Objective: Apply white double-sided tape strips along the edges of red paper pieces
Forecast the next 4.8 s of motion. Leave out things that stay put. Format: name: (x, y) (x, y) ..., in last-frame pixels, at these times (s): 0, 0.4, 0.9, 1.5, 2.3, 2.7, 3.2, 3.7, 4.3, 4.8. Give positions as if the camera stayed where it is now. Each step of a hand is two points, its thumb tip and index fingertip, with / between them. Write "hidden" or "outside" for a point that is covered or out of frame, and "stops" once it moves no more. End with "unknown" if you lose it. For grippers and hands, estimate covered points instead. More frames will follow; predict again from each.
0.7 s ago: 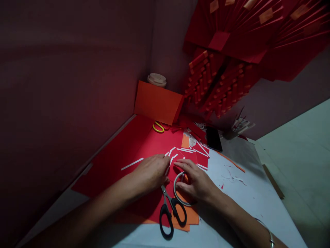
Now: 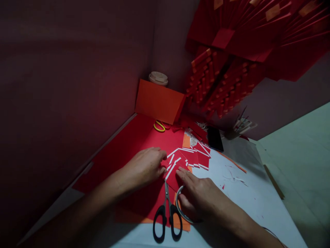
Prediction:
white double-sided tape roll: (187, 205) (191, 199) (199, 183) (192, 179) (194, 159) (192, 160) (192, 162) (189, 163) (192, 173) (190, 172)
red paper piece with taped edges: (175, 172) (176, 174) (179, 166) (168, 188) (178, 172) (179, 173) (175, 178) (172, 181) (173, 184) (173, 175)
left hand: (164, 167)/(166, 162) (168, 166)/(172, 159) (174, 161)/(176, 163) (178, 168)/(176, 174) (178, 166)/(176, 169) (177, 162)/(180, 161) (182, 162)/(183, 156) (181, 163)/(181, 162) (180, 163)/(176, 168) (178, 148)/(171, 146)
right hand: (185, 195)/(175, 173) (190, 191)/(177, 178) (193, 172)/(185, 164) (196, 164)/(189, 163) (193, 170)/(192, 160) (191, 170)/(192, 159) (188, 177)/(187, 164) (187, 179)/(185, 169) (187, 175)/(181, 169) (194, 168)/(193, 169)

